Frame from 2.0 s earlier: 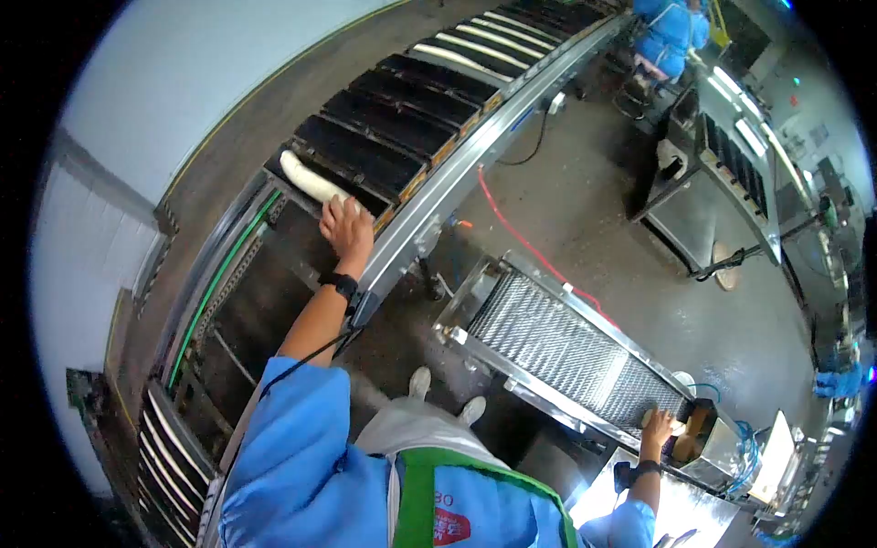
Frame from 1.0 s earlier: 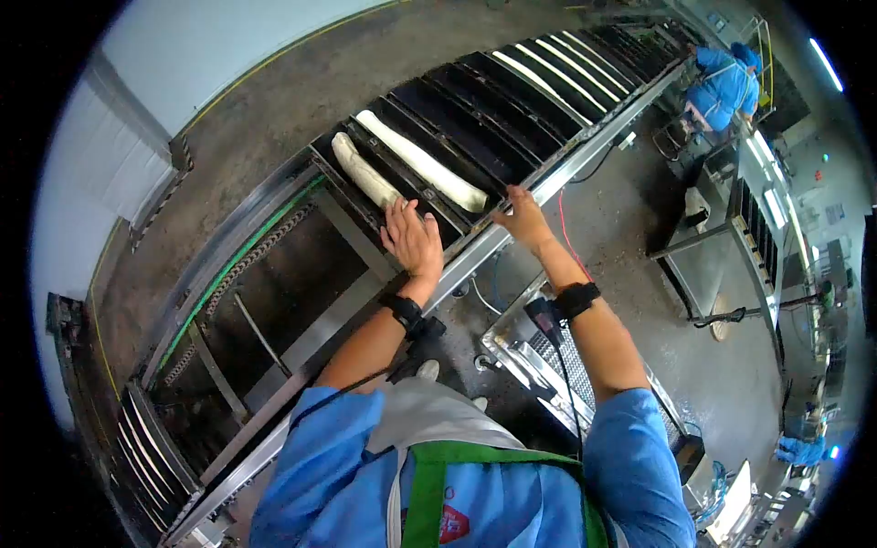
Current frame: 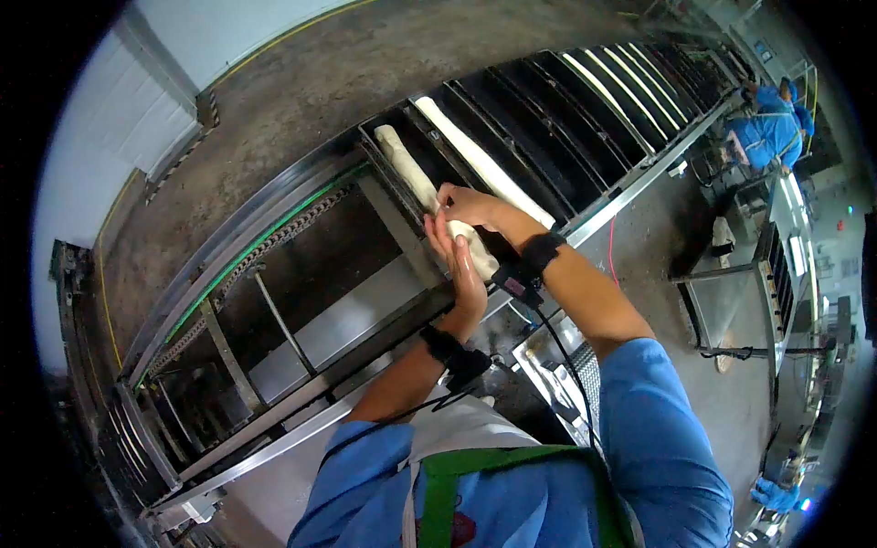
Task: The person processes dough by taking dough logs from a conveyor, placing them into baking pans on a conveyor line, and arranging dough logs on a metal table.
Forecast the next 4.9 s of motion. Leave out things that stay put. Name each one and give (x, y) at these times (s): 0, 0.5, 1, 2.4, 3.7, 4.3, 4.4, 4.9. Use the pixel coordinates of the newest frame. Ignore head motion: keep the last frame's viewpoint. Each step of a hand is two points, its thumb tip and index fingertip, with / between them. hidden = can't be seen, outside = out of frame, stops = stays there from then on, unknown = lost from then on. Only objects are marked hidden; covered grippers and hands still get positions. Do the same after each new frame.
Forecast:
pale dough log: (428, 195) (435, 195) (438, 205) (461, 215) (440, 173) stops
pale dough log: hidden hidden (670, 469) (670, 469) (593, 191) (546, 176) (550, 179) (589, 192)
pale dough log: hidden hidden hidden hidden (747, 306) (544, 158) stops
left hand: (455, 237)/(441, 211) (453, 236)/(440, 207) (461, 215)/(465, 211) (476, 244)/(477, 237) (533, 177)/(542, 156) (489, 123)/(496, 112) (488, 126)/(483, 122) (505, 170)/(504, 154)
right hand: (441, 218)/(440, 208) (451, 229)/(443, 215) (629, 405)/(634, 392) (618, 262)/(629, 241) (803, 370)/(798, 357) (661, 311)/(651, 311) (668, 347)/(663, 343) (690, 447)/(696, 441)

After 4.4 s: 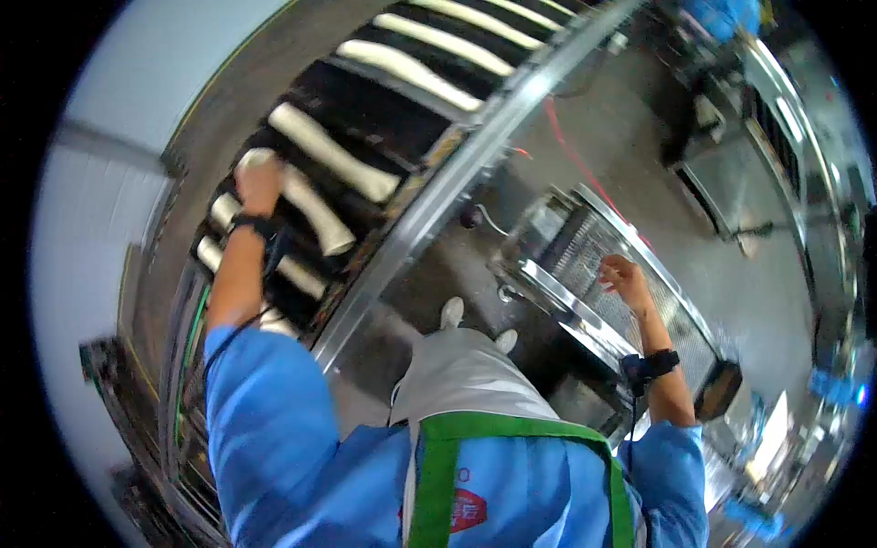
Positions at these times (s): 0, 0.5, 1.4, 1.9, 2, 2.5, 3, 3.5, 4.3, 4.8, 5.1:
pale dough log: (304, 199) (325, 193) (257, 257) (264, 247) (264, 247) (264, 247) hidden hidden hidden hidden hidden
pale dough log: (333, 155) (333, 155) (333, 155) (291, 203) (290, 200) (578, 54) hidden hidden hidden hidden hidden
pale dough log: hidden (730, 372) (757, 194) (338, 157) (338, 157) (338, 157) hidden hidden hidden hidden hidden
pale dough log: hidden hidden hidden hidden hidden hidden (770, 317) (760, 313) (737, 71) outside outside
black multi-slot baking pan: hidden hidden hidden hidden hidden hidden hidden hidden (608, 9) (624, 12) (635, 8)
left hand: (271, 170)/(269, 167) (293, 203)/(287, 188) (314, 307)/(296, 288) (354, 260)/(348, 264) (355, 260)/(349, 265) (594, 104)/(586, 105) (719, 177)/(712, 175) (704, 169)/(698, 165) (601, 62)/(586, 43) (590, 42)/(564, 35) (612, 33)/(592, 23)
right hand: (604, 269)/(600, 263) (713, 357)/(719, 346) (838, 266)/(835, 228) (463, 282)/(443, 247) (510, 233)/(497, 205) (686, 231)/(685, 230) (732, 315)/(735, 315) (746, 301)/(753, 290) (806, 92)/(802, 88) (694, 96)/(696, 87) (748, 233)/(756, 223)

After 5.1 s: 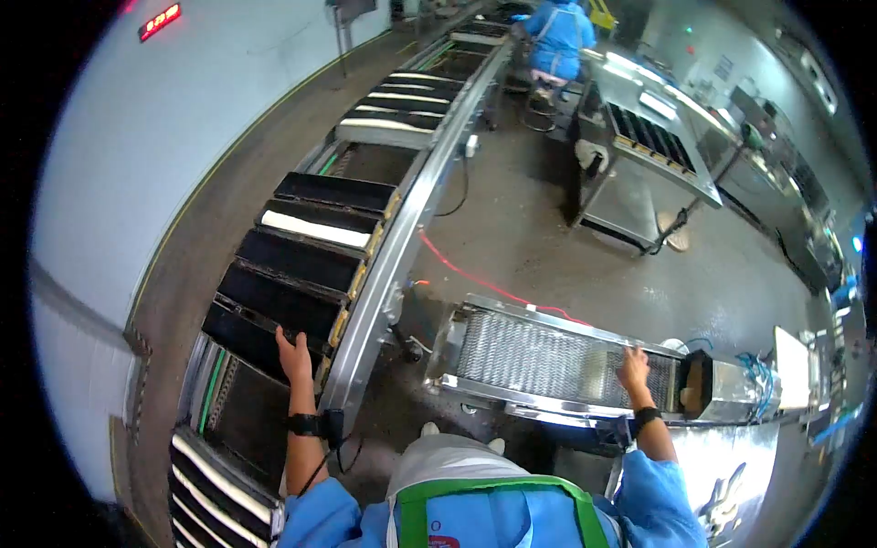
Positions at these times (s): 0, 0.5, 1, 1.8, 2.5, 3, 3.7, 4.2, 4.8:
pale dough log: hidden hidden (678, 344) (274, 305) hidden hidden (273, 302) (254, 302) hidden
pale dough log: hidden hidden hidden hidden hidden hidden (694, 365) (300, 210) (395, 296)
black multi-slot baking pan: (297, 271) (329, 229) (311, 243) (310, 238) hidden hidden (312, 229) (312, 229) hidden
left hand: (299, 331)/(280, 328) (313, 304)/(294, 316) (304, 318)/(286, 338) (309, 310)/(284, 324) (306, 276)/(294, 275) unknown
right hand: (620, 371)/(625, 348) (668, 392)/(670, 382) (706, 317)/(709, 306) (430, 338)/(426, 320) (636, 407)/(644, 393) unknown

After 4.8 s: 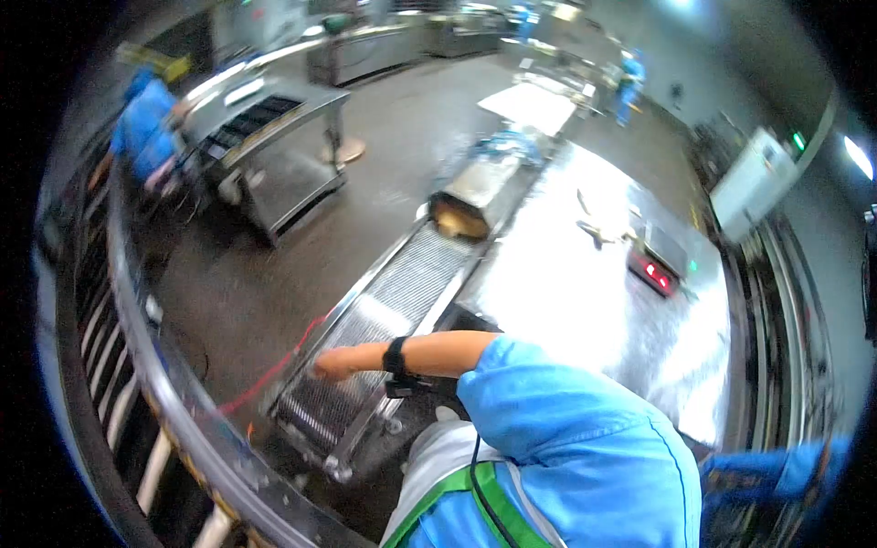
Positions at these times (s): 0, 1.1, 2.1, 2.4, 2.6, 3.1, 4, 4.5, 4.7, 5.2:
pale dough log: hidden (433, 241) (553, 227) (581, 225) (581, 225) (581, 225) (606, 201) (598, 197) (598, 197) hidden
pale dough log: hidden hidden hidden hidden hidden (490, 195) (490, 195) (449, 221) (457, 211) (542, 179)
left hand: (243, 500)/(242, 501) outside unknown
right hand: (332, 381)/(324, 375) (419, 276)/(406, 259) unknown

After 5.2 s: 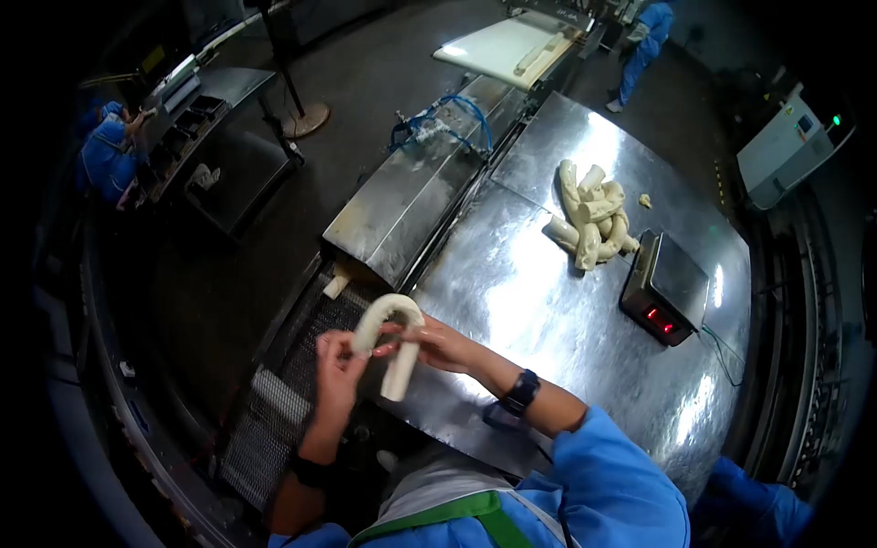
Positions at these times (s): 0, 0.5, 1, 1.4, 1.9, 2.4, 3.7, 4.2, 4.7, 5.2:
pale dough log: (393, 307) (553, 268) (591, 248) (587, 253) (587, 253) hidden hidden hidden hidden hidden
twisted dough log: (336, 285) (336, 285) (336, 285) (297, 346) (359, 394) (574, 180) (599, 210) (599, 210) hidden hidden
rough dough log: hidden hidden hidden hidden hidden (343, 290) (314, 313) (396, 359) (606, 143) (571, 150)
left hand: (364, 354)/(358, 341) (403, 375)/(411, 363) (312, 369)/(293, 345) (291, 371)/(279, 356) (353, 423)/(356, 395) (365, 403)/(374, 387) (299, 369)/(285, 360) (382, 460)/(380, 444) (369, 433)/(375, 417) (377, 424)/(383, 412)
right hand: (406, 332)/(386, 313) (546, 269)/(534, 267) (601, 238)/(599, 234) (500, 351)/(495, 350) (366, 377)/(365, 336) (591, 190)/(603, 161) (466, 355)/(466, 337) (399, 362)/(381, 340) (624, 153)/(627, 139) (578, 249)/(588, 254)

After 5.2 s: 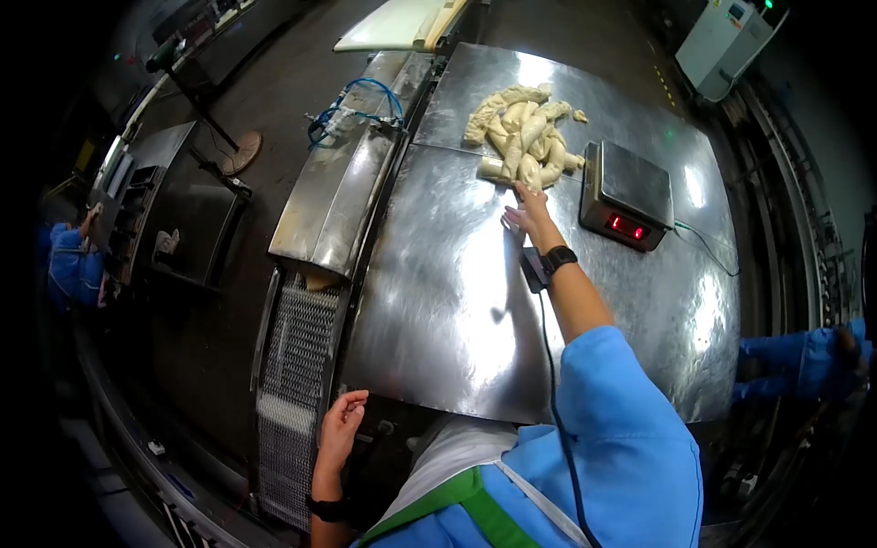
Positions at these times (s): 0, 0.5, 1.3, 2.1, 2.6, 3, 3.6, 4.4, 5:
pale dough log: hidden (323, 266) (323, 266) (285, 323) (332, 282) (508, 79) (496, 118) stops
pale dough log: hidden hidden hidden hidden (315, 284) (315, 284) (315, 284) (307, 315) (309, 354)
left hand: (362, 408)/(366, 395) (370, 384)/(374, 375) (348, 383)/(349, 373) (283, 386)/(267, 378) (360, 352)/(353, 329) (333, 382)/(335, 367) (299, 375)/(276, 365) (281, 404)/(265, 397) (264, 435)/(256, 425)
right hand: (514, 184)/(530, 186) (523, 144)/(533, 150) (565, 154)/(570, 153) (526, 147)/(533, 133) (337, 282)/(324, 280) (511, 62)/(510, 60) (426, 266)/(424, 262) (335, 297)/(339, 292) (279, 300)/(284, 288)

